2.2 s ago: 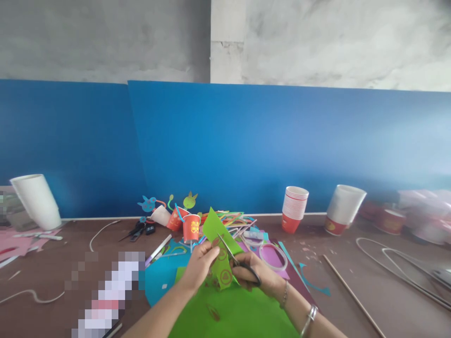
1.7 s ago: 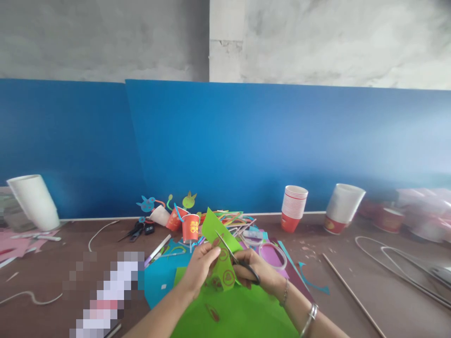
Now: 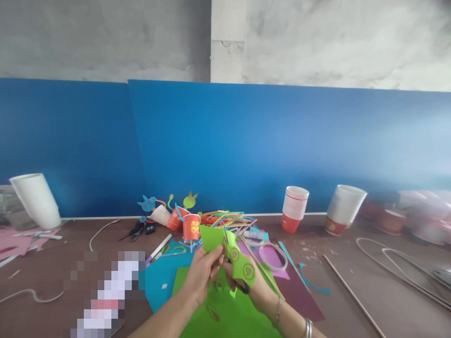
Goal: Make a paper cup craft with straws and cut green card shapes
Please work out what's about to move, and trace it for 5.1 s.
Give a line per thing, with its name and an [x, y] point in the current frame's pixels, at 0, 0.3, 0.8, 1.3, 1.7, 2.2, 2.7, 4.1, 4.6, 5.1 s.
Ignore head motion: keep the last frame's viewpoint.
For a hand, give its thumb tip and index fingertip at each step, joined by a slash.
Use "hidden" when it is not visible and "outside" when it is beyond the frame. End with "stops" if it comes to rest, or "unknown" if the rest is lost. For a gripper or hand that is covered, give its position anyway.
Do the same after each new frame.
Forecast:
black-handled scissors: [232, 264] [232, 262] [234, 260] [233, 260] [238, 254] [240, 256] [241, 256] [240, 265] [241, 270] [235, 260]
small green card piece with drawn shapes: [241, 263] [243, 262] [212, 266] [209, 260] [206, 266] [206, 265] [204, 266] [208, 268] [206, 272] [209, 260]
left hand: [225, 245]/[221, 258] [227, 246]/[219, 259] [215, 237]/[213, 242] [216, 234]/[212, 239] [220, 237]/[216, 238] [219, 239]/[215, 249] [220, 240]/[216, 249] [223, 252]/[216, 264] [222, 259]/[213, 269] [217, 242]/[216, 248]
right hand: [218, 264]/[227, 272] [221, 263]/[234, 278] [221, 264]/[228, 270] [222, 266]/[225, 271] [226, 260]/[229, 261] [228, 264]/[231, 265] [231, 265]/[232, 265] [236, 277]/[237, 280] [237, 283]/[239, 287] [228, 269]/[227, 269]

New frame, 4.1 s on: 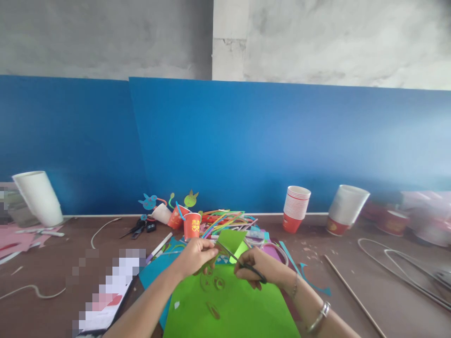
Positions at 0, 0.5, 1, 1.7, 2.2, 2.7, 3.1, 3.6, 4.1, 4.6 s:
black-handled scissors: [241, 264] [242, 269] [236, 259] [240, 255] [232, 266] [234, 262] [235, 262] [239, 261] stops
small green card piece with drawn shapes: [209, 267] [207, 270] [210, 259] [211, 242] [215, 247] [212, 253] [224, 245] [227, 245] stops
left hand: [224, 251]/[216, 263] [223, 258]/[214, 268] [217, 241]/[217, 247] [222, 247]/[221, 252] [223, 249]/[226, 257] [220, 247]/[220, 251] [221, 248]/[217, 255] [227, 252]/[221, 258] stops
right hand: [236, 276]/[237, 279] [237, 282]/[240, 286] [229, 268]/[227, 268] [228, 258]/[229, 260] [221, 269]/[221, 270] [224, 262]/[227, 272] [225, 269]/[230, 269] [226, 263]/[231, 266] stops

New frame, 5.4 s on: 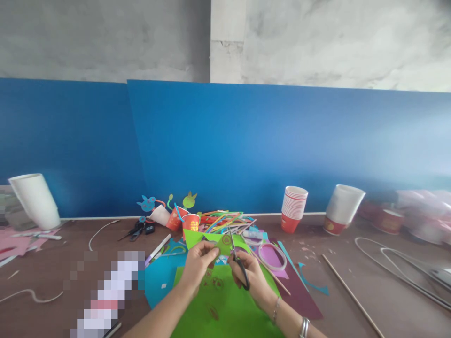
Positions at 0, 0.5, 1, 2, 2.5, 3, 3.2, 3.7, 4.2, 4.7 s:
black-handled scissors: [236, 257] [240, 254] [234, 263] [235, 263] [231, 265] stops
small green card piece with drawn shapes: [223, 244] [223, 243] [215, 249] [211, 248] [208, 251] [206, 251] [205, 250] [205, 248] [206, 240] [207, 239]
left hand: [221, 248]/[216, 254] [200, 242]/[220, 239] [224, 250]/[224, 246] [220, 249]/[218, 243] [225, 253]/[226, 256] [224, 255]/[226, 260] [223, 254]/[227, 261] [222, 256]/[224, 262] [220, 249]/[220, 256] [220, 250]/[223, 254]
right hand: [226, 259]/[229, 267] [232, 253]/[235, 264] [223, 265]/[227, 269] [224, 262]/[227, 270] [219, 269]/[223, 271] [220, 268]/[223, 273] [219, 269]/[224, 274] stops

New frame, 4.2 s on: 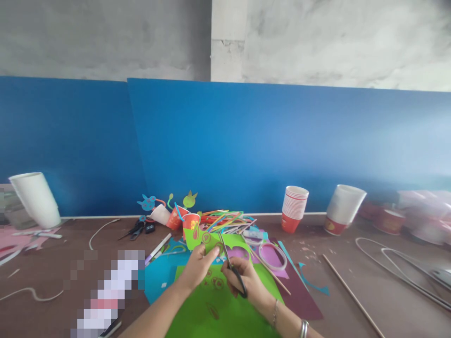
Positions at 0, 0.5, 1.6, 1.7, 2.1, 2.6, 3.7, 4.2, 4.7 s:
small green card piece with drawn shapes: [206, 239] [207, 239] [212, 238] [211, 238] [212, 236] [215, 237] [220, 236] [223, 239] [224, 240]
left hand: [220, 248]/[220, 255] [220, 250]/[223, 253] [222, 251]/[225, 247] [222, 251]/[225, 246] [221, 250]/[222, 249] [222, 250]/[223, 251] [221, 251]/[218, 257] stops

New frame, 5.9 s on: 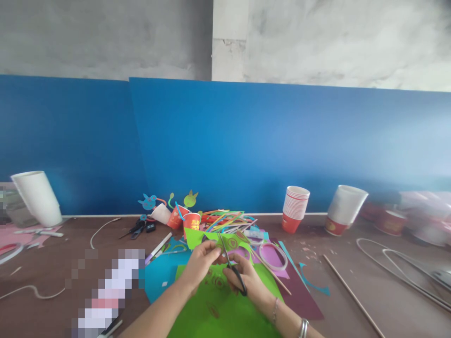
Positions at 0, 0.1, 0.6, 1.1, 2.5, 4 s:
small green card piece with drawn shapes: [228, 243] [228, 243] [230, 247] [231, 251] [215, 250] [220, 252]
right hand: [220, 270]/[223, 264] [220, 271]/[222, 264] [220, 271]/[223, 263] [222, 272]/[224, 263] [220, 273]/[222, 275] [221, 275]/[222, 277]

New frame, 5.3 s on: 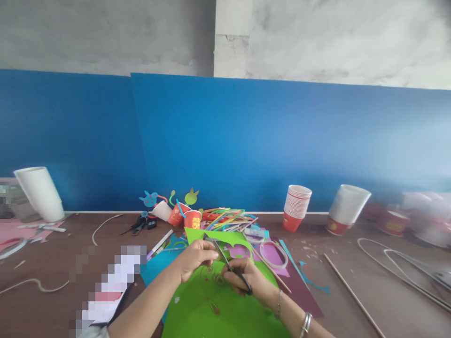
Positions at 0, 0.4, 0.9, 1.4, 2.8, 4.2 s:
small green card piece with drawn shapes: [218, 253] [218, 245] [218, 252] [216, 254] hidden [219, 241]
left hand: [220, 256]/[217, 259] [221, 250]/[220, 252] [220, 255]/[219, 258] [218, 259]/[217, 260] [215, 258]/[209, 257] [218, 244]/[215, 251]
right hand: [222, 275]/[224, 281] [222, 271]/[225, 277] [220, 275]/[223, 280] [220, 279]/[222, 284] [237, 268]/[231, 254] [220, 265]/[227, 270]

